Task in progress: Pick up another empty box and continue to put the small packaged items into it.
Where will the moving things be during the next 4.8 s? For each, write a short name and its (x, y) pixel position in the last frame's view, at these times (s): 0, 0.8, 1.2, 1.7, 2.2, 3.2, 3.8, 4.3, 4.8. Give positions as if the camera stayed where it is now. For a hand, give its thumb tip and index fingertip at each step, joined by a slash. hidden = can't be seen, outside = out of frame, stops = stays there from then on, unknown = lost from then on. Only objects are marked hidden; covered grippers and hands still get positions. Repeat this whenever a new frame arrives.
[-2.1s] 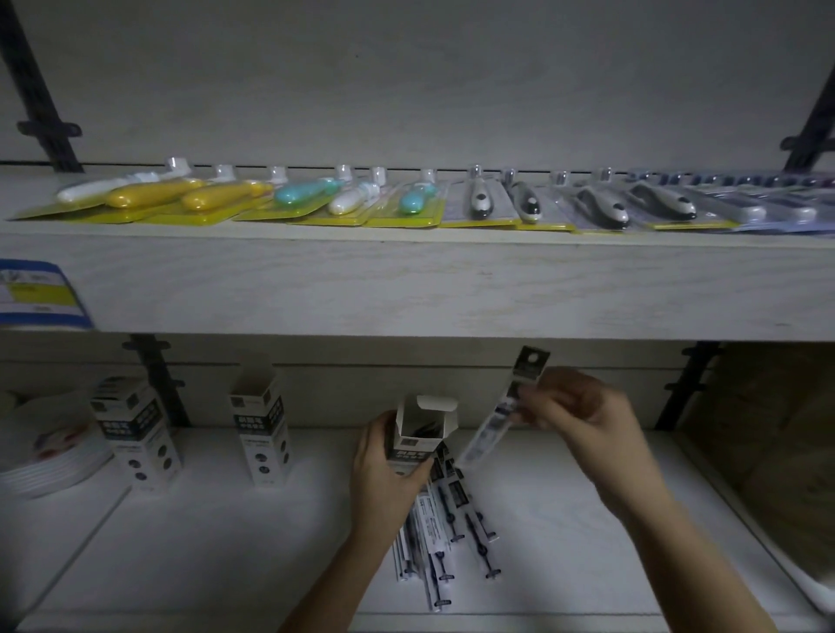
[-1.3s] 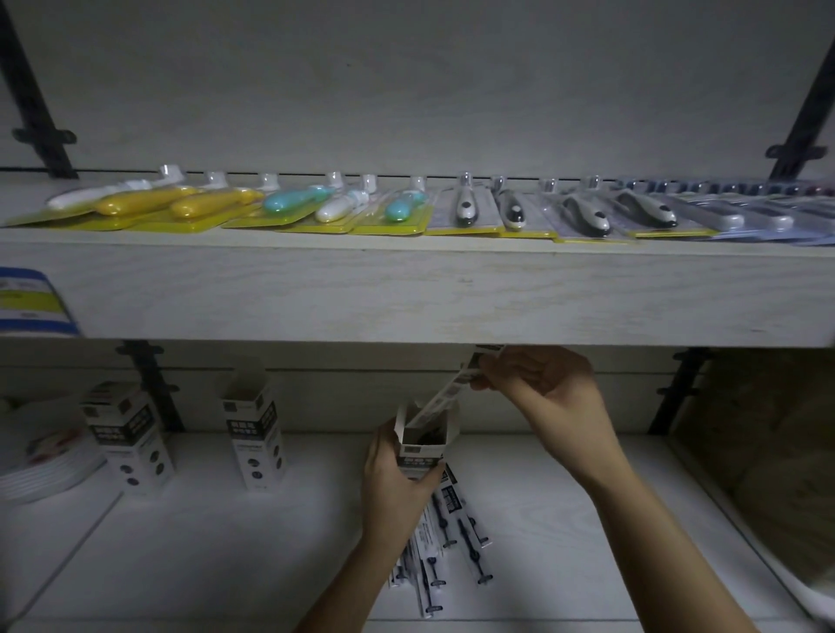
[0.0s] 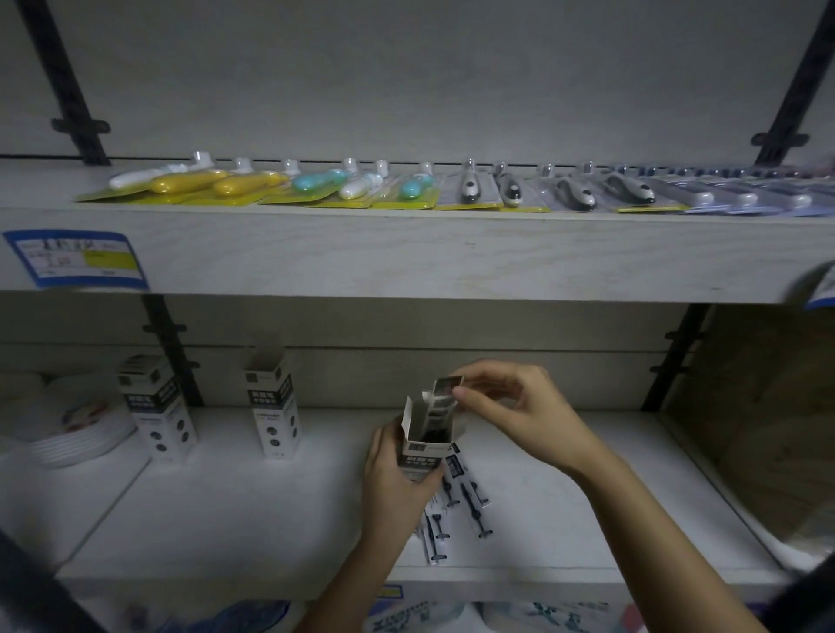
black-and-white pen refill box: (424, 446) (403, 439) (402, 439) (412, 436) (428, 437) (421, 440) (394, 435) (394, 428) (418, 428)
packaged pen refill: (466, 492) (465, 491) (464, 481) (496, 433) (479, 395) (431, 412) hidden hidden hidden
packaged pen refill: (470, 479) (470, 479) (470, 479) (470, 479) (470, 479) (470, 479) (470, 479) (459, 466) (482, 429)
left hand: (447, 462)/(424, 430) (424, 460)/(392, 422) (421, 460)/(393, 427) (428, 459)/(401, 421) (441, 457)/(419, 433) (438, 460)/(412, 427) (413, 455)/(385, 419) (412, 450)/(385, 415) (431, 450)/(408, 415)
right hand: (455, 391)/(444, 389) (463, 474)/(459, 471) (468, 472)/(466, 472) (488, 432)/(488, 441) (467, 403)/(460, 395) (436, 405)/(428, 401) (462, 451)/(458, 455) (466, 458)/(464, 457) (480, 426)/(485, 428)

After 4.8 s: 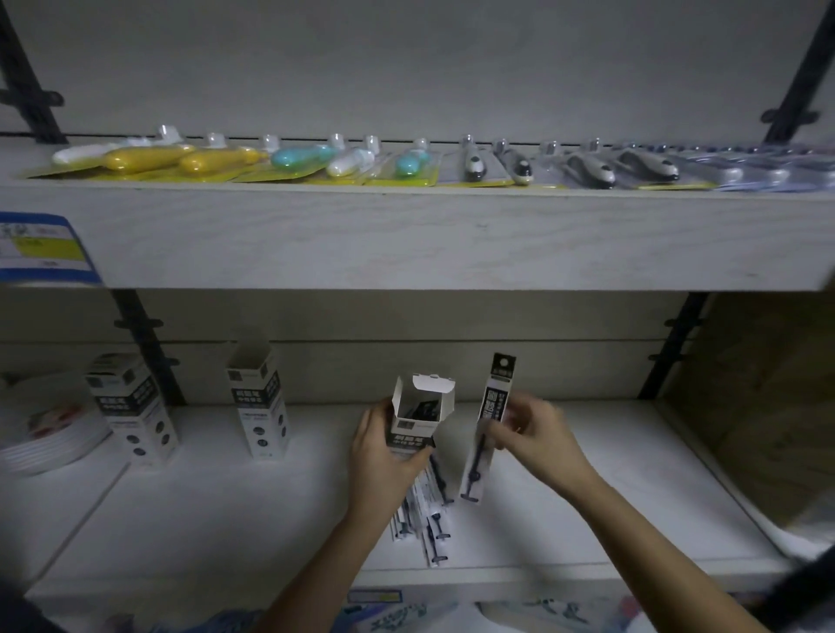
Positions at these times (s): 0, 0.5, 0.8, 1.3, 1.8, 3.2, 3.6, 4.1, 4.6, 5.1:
black-and-white pen refill box: (415, 426) (428, 422) (427, 424) (420, 420) (372, 423) (382, 421) (393, 418) (411, 416) (412, 412) (400, 412)
packaged pen refill: (487, 428) (493, 365) (459, 379) (434, 392) hidden hidden hidden hidden hidden hidden
packaged pen refill: hidden hidden hidden hidden (420, 471) (446, 469) (462, 401) (451, 345) (427, 370) hidden
left hand: (430, 448)/(404, 412) (442, 447)/(421, 415) (442, 445)/(419, 412) (438, 440)/(416, 404) (391, 443)/(362, 417) (399, 441)/(375, 413) (407, 441)/(382, 413) (430, 436)/(405, 398) (431, 430)/(405, 388) (415, 433)/(389, 395)
right hand: (482, 423)/(487, 425) (477, 373)/(471, 365) (452, 385)/(444, 376) (439, 376)/(429, 367) (435, 442)/(427, 446) (442, 444)/(446, 459) (469, 409)/(467, 414) (452, 359)/(448, 356) (431, 371)/(428, 372) (464, 358)/(449, 358)

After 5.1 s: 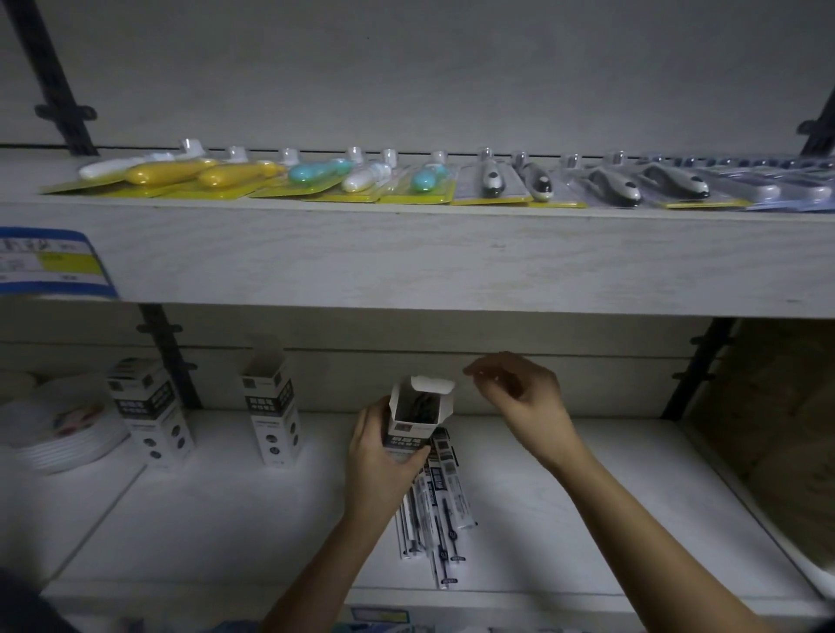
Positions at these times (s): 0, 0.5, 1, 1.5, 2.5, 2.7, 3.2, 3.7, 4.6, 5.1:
black-and-white pen refill box: (412, 427) (388, 427) (394, 426) (417, 428) (432, 426) (426, 426) (396, 427) (391, 432) (415, 428) (420, 426)
packaged pen refill: (457, 486) (455, 480) (461, 471) (496, 420) (449, 388) hidden hidden hidden hidden hidden
packaged pen refill: hidden hidden hidden (471, 482) (471, 482) (471, 482) (471, 482) (470, 475) (475, 372) (439, 379)
left hand: (426, 448)/(401, 409) (407, 446)/(380, 409) (411, 448)/(385, 410) (434, 452)/(407, 411) (449, 447)/(425, 406) (440, 446)/(416, 406) (415, 450)/(388, 412) (408, 454)/(382, 417) (430, 450)/(407, 411) (436, 446)/(414, 406)
right hand: (478, 374)/(463, 374) (451, 458)/(459, 459) (457, 460)/(463, 471) (490, 427)/(479, 434) (459, 373)/(438, 367) (492, 355)/(468, 352) (476, 449)/(475, 450) (474, 468)/(473, 465) (482, 379)/(473, 371) (442, 380)/(434, 379)

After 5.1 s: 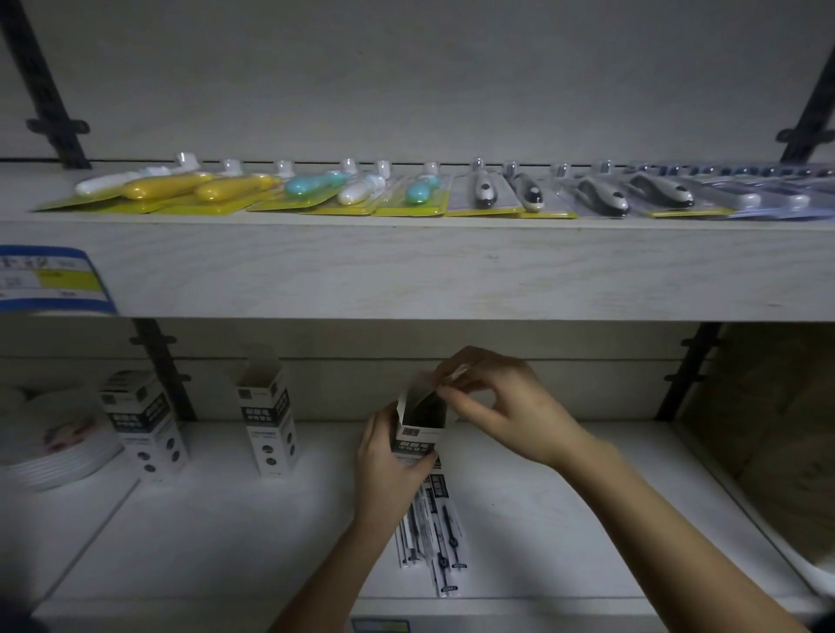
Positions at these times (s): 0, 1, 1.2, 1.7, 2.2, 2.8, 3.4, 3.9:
black-and-white pen refill box: (417, 433) (405, 431) (390, 434) (381, 435) (392, 430) (417, 426) stops
packaged pen refill: (446, 513) (446, 513) (446, 513) (448, 510) (457, 461) (453, 371) (429, 385) (420, 394)
left hand: (433, 453)/(411, 413) (421, 454)/(397, 418) (411, 455)/(385, 421) (400, 456)/(375, 422) (409, 452)/(383, 417) (435, 446)/(410, 408) stops
right hand: (439, 387)/(431, 387) (467, 378)/(452, 377) (462, 434)/(450, 433) (435, 488)/(446, 490) (456, 439)/(458, 444) (469, 367)/(460, 361) (429, 382)/(429, 387) (423, 395)/(418, 393)

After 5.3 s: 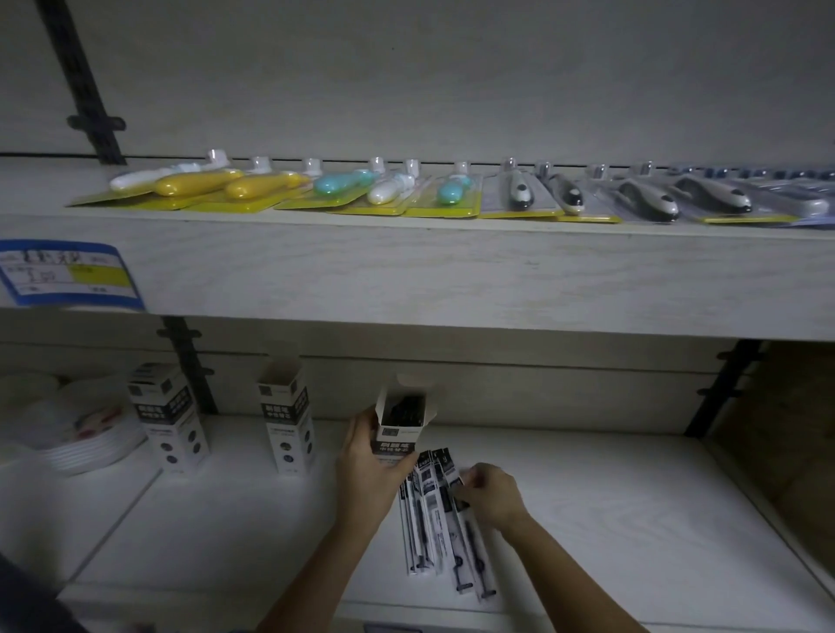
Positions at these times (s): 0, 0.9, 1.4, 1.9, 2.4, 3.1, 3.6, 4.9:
black-and-white pen refill box: (398, 432) (436, 432) (437, 430) (437, 432) (427, 434) (385, 433) (390, 433) (429, 432)
packaged pen refill: (467, 525) (472, 379) (446, 382) (435, 394) (429, 398) hidden hidden hidden
packaged pen refill: hidden (462, 511) (462, 511) (462, 511) (462, 511) (448, 501) (455, 495) (456, 363)
left hand: (418, 454)/(392, 420) (453, 453)/(431, 414) (455, 450)/(434, 414) (456, 453)/(437, 421) (450, 454)/(427, 416) (404, 456)/(381, 424) (410, 456)/(387, 422) (448, 455)/(426, 417)
right hand: (456, 488)/(463, 488) (485, 371)/(476, 364) (453, 372)/(444, 359) (441, 388)/(429, 386) (432, 394)/(422, 398) (427, 480)/(442, 475) (447, 480)/(451, 472) (455, 366)/(457, 361)

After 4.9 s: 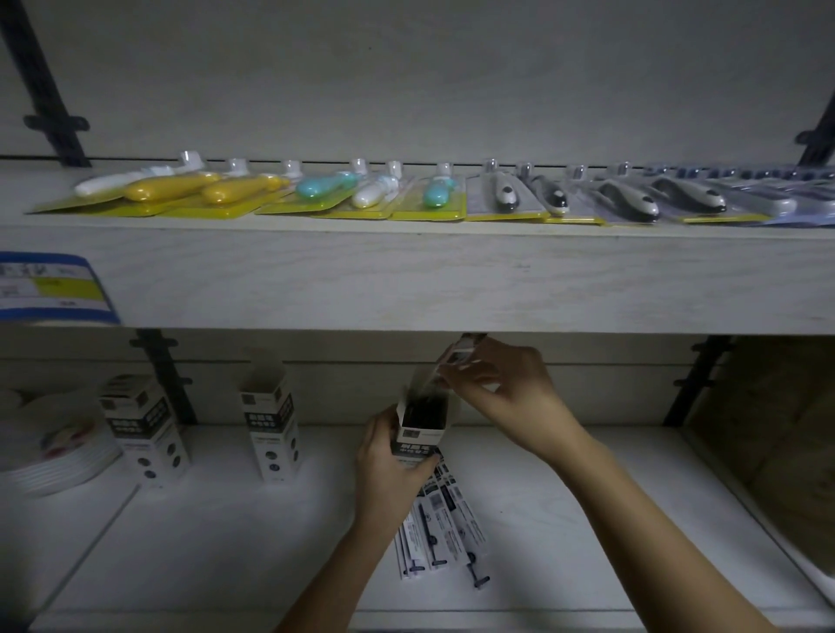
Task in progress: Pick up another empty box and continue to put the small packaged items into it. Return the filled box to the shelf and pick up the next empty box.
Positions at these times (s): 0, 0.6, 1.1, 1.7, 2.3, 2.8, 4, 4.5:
black-and-white pen refill box: (419, 435) (414, 438) (415, 441) (385, 449) (328, 488) (329, 493) stops
packaged pen refill: (446, 365) (424, 388) (416, 406) hidden hidden hidden hidden hidden
left hand: (438, 457)/(415, 420) (437, 461)/(413, 424) (437, 463)/(415, 428) (414, 472)/(385, 435) (306, 440)/(344, 439) (328, 441)/(341, 425) (326, 449)/(349, 438) (311, 447)/(329, 424)
right hand: (444, 368)/(445, 363) (430, 380)/(425, 373) (423, 401)/(422, 403) (409, 404)/(387, 406) (340, 438)/(330, 437) (345, 440)/(340, 427) (336, 452)/(330, 426) (324, 491)/(338, 427)

